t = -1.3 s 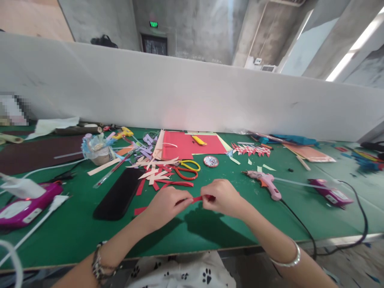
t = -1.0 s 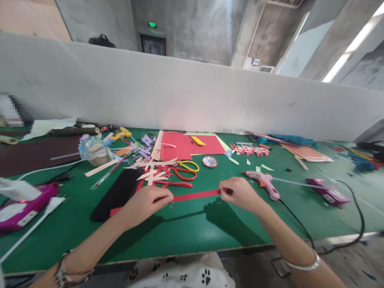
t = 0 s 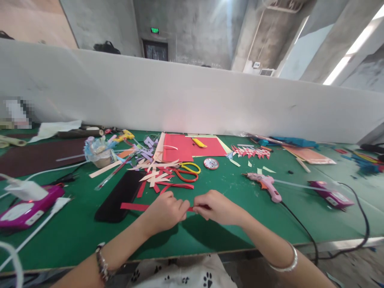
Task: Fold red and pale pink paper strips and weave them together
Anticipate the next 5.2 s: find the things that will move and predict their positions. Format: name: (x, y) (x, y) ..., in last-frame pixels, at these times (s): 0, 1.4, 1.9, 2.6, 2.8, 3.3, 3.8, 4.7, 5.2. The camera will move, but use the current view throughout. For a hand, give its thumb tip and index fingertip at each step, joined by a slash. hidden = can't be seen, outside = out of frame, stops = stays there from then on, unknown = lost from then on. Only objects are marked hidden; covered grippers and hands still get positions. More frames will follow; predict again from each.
long red paper strip: (180, 209) (189, 202) (183, 198) (184, 197) (181, 193) (180, 172) (181, 177) (191, 206) (192, 211)
left hand: (171, 204)/(168, 211) (179, 199)/(175, 206) (166, 195)/(160, 205) (158, 193)/(152, 203) (143, 187)/(135, 196) (131, 165)/(134, 169) (167, 155)/(172, 158) (186, 168)/(187, 179) (188, 170)/(190, 181)
right hand: (186, 207)/(192, 216) (191, 200)/(190, 205) (212, 191)/(212, 197) (194, 196)/(196, 203) (201, 193)/(205, 201) (196, 177)/(196, 185) (179, 190)/(179, 196) (190, 160)/(185, 160) (189, 162)/(186, 166)

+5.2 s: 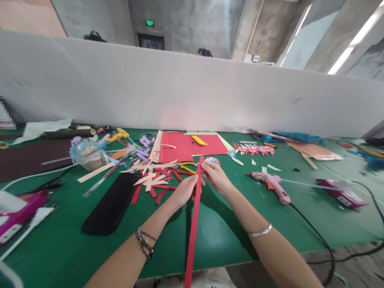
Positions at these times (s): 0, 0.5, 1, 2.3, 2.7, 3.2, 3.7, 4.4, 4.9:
long red paper strip: (194, 220) (181, 218) (180, 219) (181, 222) (190, 224) (189, 226) (190, 226) (195, 226) (195, 224)
left hand: (189, 173)/(191, 185) (187, 172)/(188, 181) (185, 170)/(182, 181) (180, 171)/(179, 180) stops
right hand: (190, 163)/(187, 168) (188, 165)/(184, 166) (188, 165)/(186, 170) (182, 177)/(189, 183) (183, 170)/(186, 180) (179, 171)/(183, 181) (181, 170)/(184, 181) (179, 171)/(184, 183) (183, 170)/(186, 181)

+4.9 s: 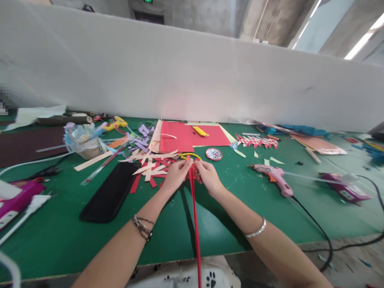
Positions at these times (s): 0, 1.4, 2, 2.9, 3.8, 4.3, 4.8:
long red paper strip: (195, 214) (202, 207) (194, 202) (193, 197) (193, 191) (194, 187) (192, 182)

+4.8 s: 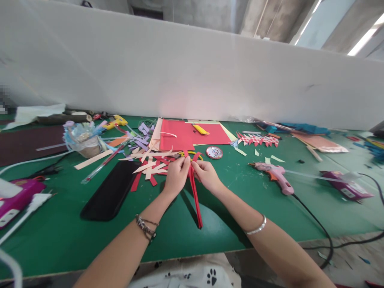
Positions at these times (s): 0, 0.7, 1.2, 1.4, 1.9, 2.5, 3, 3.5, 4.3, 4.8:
long red paper strip: (193, 181) (193, 177) (191, 175) (190, 173) (193, 171) (191, 170) (193, 167) (192, 166) (191, 163) (194, 160)
left hand: (178, 158)/(174, 170) (180, 159)/(177, 171) (185, 162)/(181, 175) (181, 159)/(179, 173) (184, 160)/(180, 174) (179, 158)/(175, 172) (182, 161)/(179, 172) (181, 159)/(177, 170) (181, 161)/(179, 172) (184, 162)/(180, 174)
right hand: (180, 160)/(187, 171) (181, 158)/(187, 170) (186, 155)/(189, 169) (181, 158)/(186, 171) (186, 157)/(189, 170) (181, 161)/(186, 172) (183, 159)/(188, 171) (183, 159)/(188, 170) (182, 159)/(185, 170) (188, 155)/(191, 168)

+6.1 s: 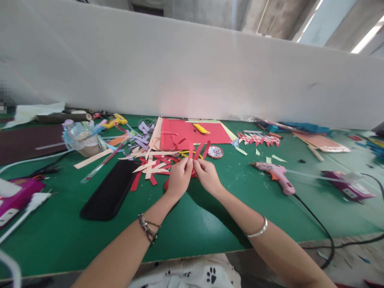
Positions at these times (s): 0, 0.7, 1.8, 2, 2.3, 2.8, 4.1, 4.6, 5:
long red paper strip: (191, 157) (190, 156) (192, 155) (191, 155) (191, 155) (190, 152) (179, 150) (181, 182) (186, 179)
narrow red paper strip: hidden hidden hidden hidden hidden (206, 149) (194, 163) (195, 155) (195, 155)
left hand: (180, 160)/(179, 170) (180, 158)/(177, 170) (184, 159)/(180, 173) (183, 159)/(180, 173) (184, 158)/(180, 173) (183, 157)/(186, 166) (165, 136)/(169, 132) (182, 152)/(189, 157) (183, 164)/(181, 179)
right hand: (182, 160)/(186, 172) (182, 159)/(186, 172) (185, 158)/(186, 172) (185, 158)/(187, 173) (187, 158)/(189, 172) (198, 148)/(194, 154) (177, 168)/(179, 178) (181, 155)/(174, 154) (188, 152)/(189, 152)

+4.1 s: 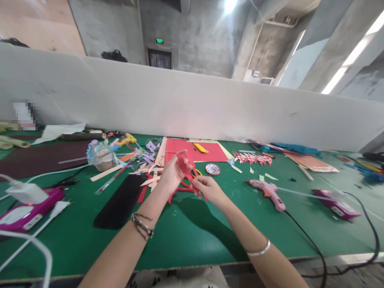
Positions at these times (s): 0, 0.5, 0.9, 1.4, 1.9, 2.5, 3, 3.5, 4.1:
long red paper strip: (182, 166) (183, 191) (187, 190) (191, 186) (189, 189) (186, 185) (187, 179) (186, 185) (185, 184)
left hand: (171, 155)/(175, 152) (184, 167)/(189, 172) (185, 177)/(183, 191) (181, 188)/(179, 191) (176, 185)/(175, 188) (168, 177)/(169, 170) (166, 175)/(165, 172) (176, 182)/(176, 170) (176, 179)/(173, 187)
right hand: (180, 181)/(181, 190) (183, 170)/(178, 169) (189, 168)/(189, 168) (182, 189)/(181, 190) (183, 196)/(179, 183) (185, 192)/(186, 190) (191, 181)/(192, 181) (181, 188)/(179, 188) (182, 187)/(184, 194)

